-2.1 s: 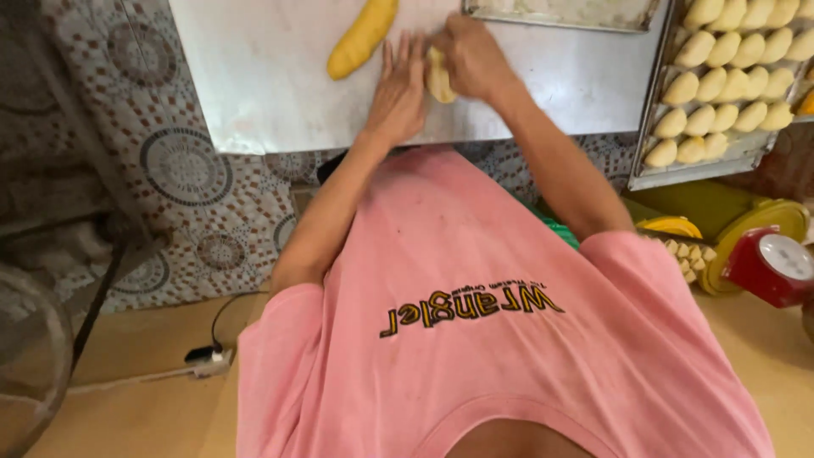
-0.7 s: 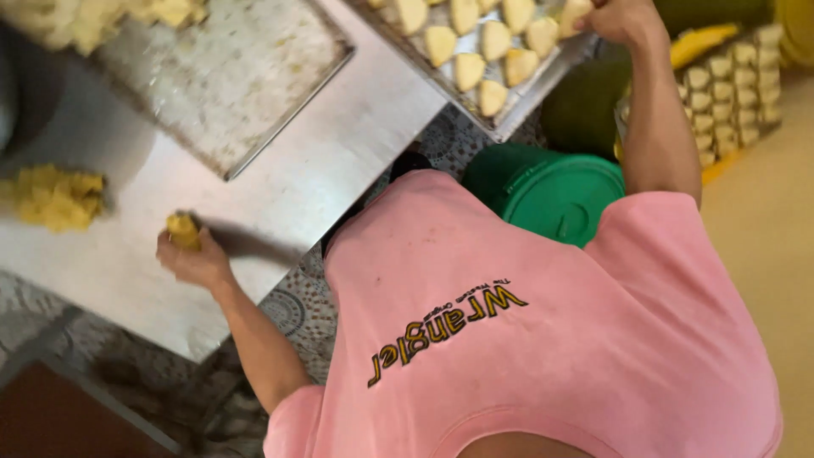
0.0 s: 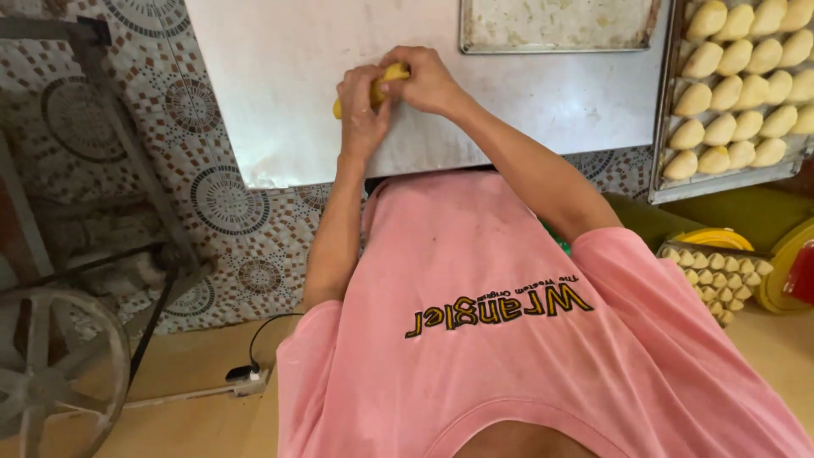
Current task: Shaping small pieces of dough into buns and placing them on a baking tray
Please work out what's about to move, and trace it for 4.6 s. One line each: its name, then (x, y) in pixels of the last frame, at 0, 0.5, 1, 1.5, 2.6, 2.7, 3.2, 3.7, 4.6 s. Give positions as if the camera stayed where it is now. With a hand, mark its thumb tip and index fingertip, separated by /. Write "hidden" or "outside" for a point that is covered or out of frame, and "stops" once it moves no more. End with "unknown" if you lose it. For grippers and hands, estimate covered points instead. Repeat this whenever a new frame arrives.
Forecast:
pale dough bun: hidden hidden hidden hidden (547, 109) (555, 117) (475, 119) (487, 135) (494, 119)
small yellow filling piece: hidden (559, 22) (642, 157) (683, 133) (592, 109) (599, 114) (514, 119) (488, 146) (495, 124)
left hand: (388, 91)/(383, 74) (433, 31)/(409, 9) unknown
right hand: (383, 87)/(381, 63) (546, 24)/(558, 14) (623, 150)/(631, 144) (660, 122)/(670, 116) (555, 108)/(554, 97) (565, 116)/(559, 108) (501, 134)/(508, 101) (493, 154)/(489, 126) (500, 122)/(509, 89)

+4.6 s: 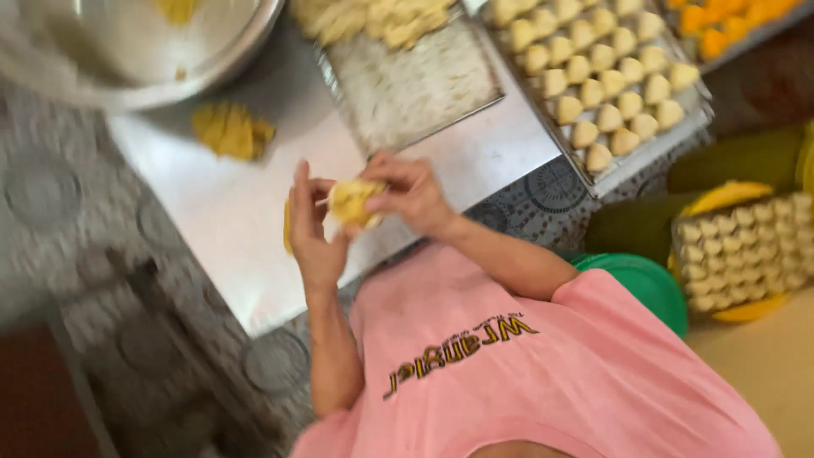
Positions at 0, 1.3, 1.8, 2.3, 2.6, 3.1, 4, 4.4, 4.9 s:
pale dough bun: (355, 202) (365, 205) (357, 210) (342, 224) (362, 217) (352, 221) (685, 107) (689, 85) (691, 94)
left hand: (347, 211)/(311, 170) (377, 189)/(367, 181) (374, 227)/(346, 204) (313, 278)/(292, 253) (358, 230)/(339, 195) (337, 266)/(331, 235) (443, 201)/(435, 188) (468, 198)/(457, 187) (478, 192)/(473, 183)
right hand: (362, 202)/(358, 179) (376, 219)/(369, 199) (367, 223)/(357, 200) (296, 211)/(303, 182) (359, 201)/(349, 197) (316, 198)/(320, 159) (678, 113)/(689, 100) (681, 89)/(696, 65) (703, 80)/(709, 65)

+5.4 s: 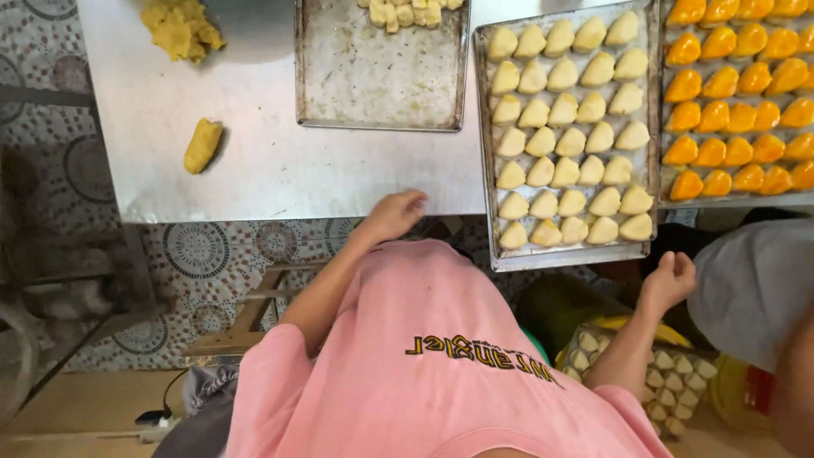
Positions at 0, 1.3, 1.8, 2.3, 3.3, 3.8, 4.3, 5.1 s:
pale dough bun: (636, 200) (636, 200) (664, 188) (653, 199) (580, 258) (573, 404) (520, 411) hidden
pale dough bun: (636, 228) (636, 228) (673, 216) (660, 227) (575, 291) (565, 415) (513, 399) hidden
baking tray of shaped buns: (568, 134) (577, 131) (575, 136) (564, 144) (618, 109) (612, 310) (544, 392) (502, 360)
left hand: (421, 210)/(429, 198) (518, 253)/(512, 241) (508, 246)/(494, 246) (490, 169)/(506, 174) (526, 121)/(524, 110) (618, 258)/(606, 264) (607, 365)/(580, 346) (414, 150)/(422, 131)
right hand: (672, 249)/(679, 247) (688, 201)/(677, 214) (685, 188)/(696, 220) (671, 205)/(677, 234) (584, 250)/(566, 251) (582, 410)/(563, 386) (503, 425)/(484, 407) (549, 306)/(558, 307)

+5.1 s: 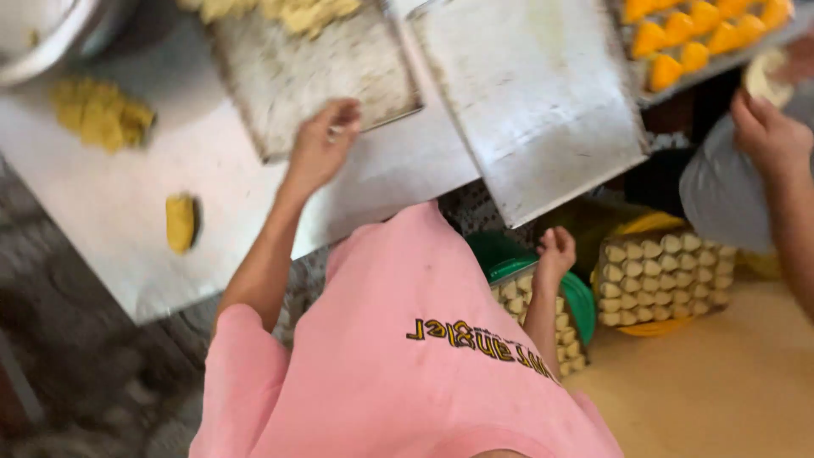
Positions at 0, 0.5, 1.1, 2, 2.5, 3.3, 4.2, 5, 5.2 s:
yellow filling log: (181, 223) (165, 206) (185, 213) (223, 218) (232, 220) (234, 226) (151, 224) (152, 218) (161, 225)
metal tray of dough pieces: (312, 66) (312, 66) (312, 66) (312, 66) (312, 66) (312, 66) (299, 56) (339, 130) (339, 130)
left hand: (363, 127)/(364, 105) (204, 220)/(156, 215) (192, 201)/(187, 205) (262, 217)/(228, 194) (267, 238)/(236, 207) (210, 238)/(202, 229) (244, 154)/(244, 158) (183, 225)/(159, 208) (164, 238)/(136, 217)
right hand: (550, 230)/(559, 228) (456, 154)/(457, 146) (397, 247)/(400, 238) (420, 195)/(430, 188) (356, 226)/(360, 216) (234, 223)/(231, 212) (387, 34)/(403, 46) (351, 73)/(351, 51) (349, 65)/(352, 56)

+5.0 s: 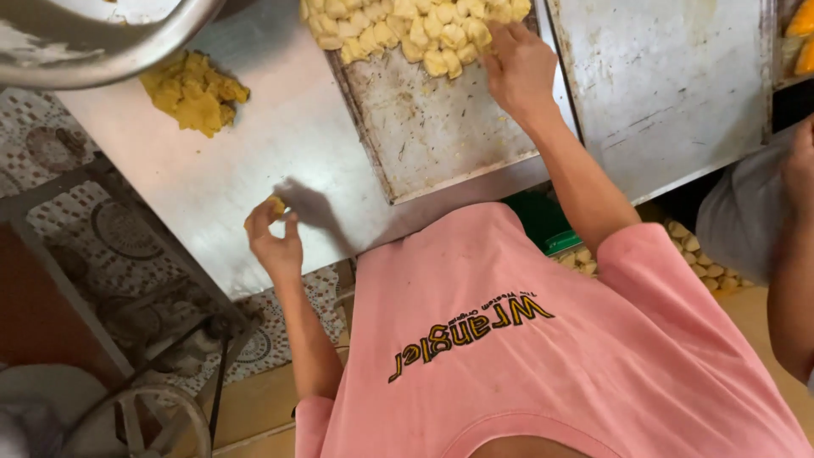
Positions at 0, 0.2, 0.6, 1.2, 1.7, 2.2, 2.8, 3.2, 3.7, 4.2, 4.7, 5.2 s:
yellow filling log: (267, 211) (268, 213) (244, 184) stops
pale dough bun: hidden hidden (474, 103) (359, 218) (309, 274) (284, 305) (306, 279) (304, 242) (309, 243) (332, 233) (287, 285) (320, 261)
small yellow filling piece: hidden hidden (504, 97) (399, 223) (338, 259) (338, 269) (337, 281) (331, 238) (319, 251) (336, 237) (291, 288) hidden
left hand: (296, 217)/(274, 201) (272, 228)/(247, 209) (259, 210)/(218, 187) (354, 215)/(352, 194) (316, 290)/(317, 275) (277, 283)/(311, 277) (313, 279)/(309, 268) (299, 238)/(306, 240) (315, 255)/(308, 240) (324, 236)/(319, 219) (276, 299)/(286, 259) (317, 254)/(330, 235)
right hand: (486, 54)/(492, 29) (477, 41)/(485, 32) (477, 93)/(488, 101) (373, 232)/(377, 227) (316, 270)/(319, 264) (289, 311)/(296, 303) (306, 290)/(313, 278) (329, 250)/(321, 229) (317, 249)/(306, 232) (326, 233)/(324, 220) (302, 280)/(300, 263) (337, 270)/(328, 260)

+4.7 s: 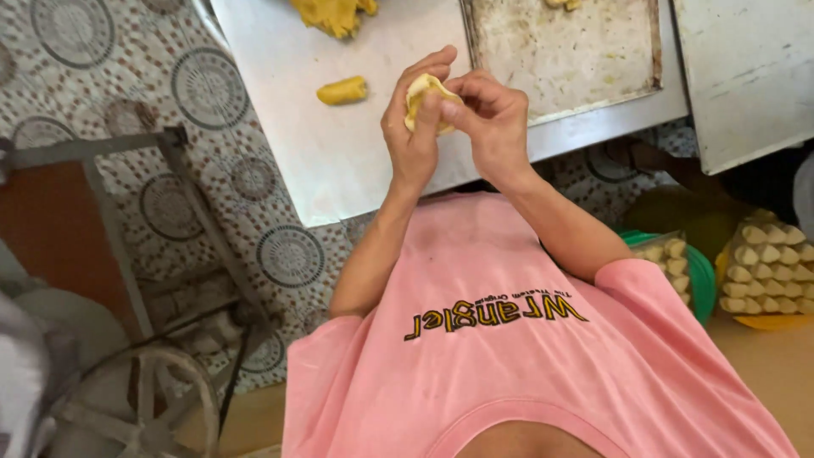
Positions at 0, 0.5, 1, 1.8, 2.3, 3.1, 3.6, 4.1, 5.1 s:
yellow filling log: (342, 90) (342, 90) (342, 90) (342, 90) (342, 90) (342, 90) (346, 98) (457, 71) (460, 52)
pale dough bun: (429, 102) (442, 121) (449, 157) (429, 113) (431, 123) (433, 139) outside hidden hidden
left hand: (432, 90)/(440, 63) (443, 107)/(451, 100) (496, 165)/(446, 93) (418, 146)/(378, 112) (347, 180)/(322, 153) (318, 137)/(316, 121) (355, 105)/(340, 85) (463, 92)/(442, 62) outside
right hand: (441, 105)/(440, 89) (458, 133)/(453, 116) (447, 150)/(454, 136) (422, 112)/(424, 82) unknown

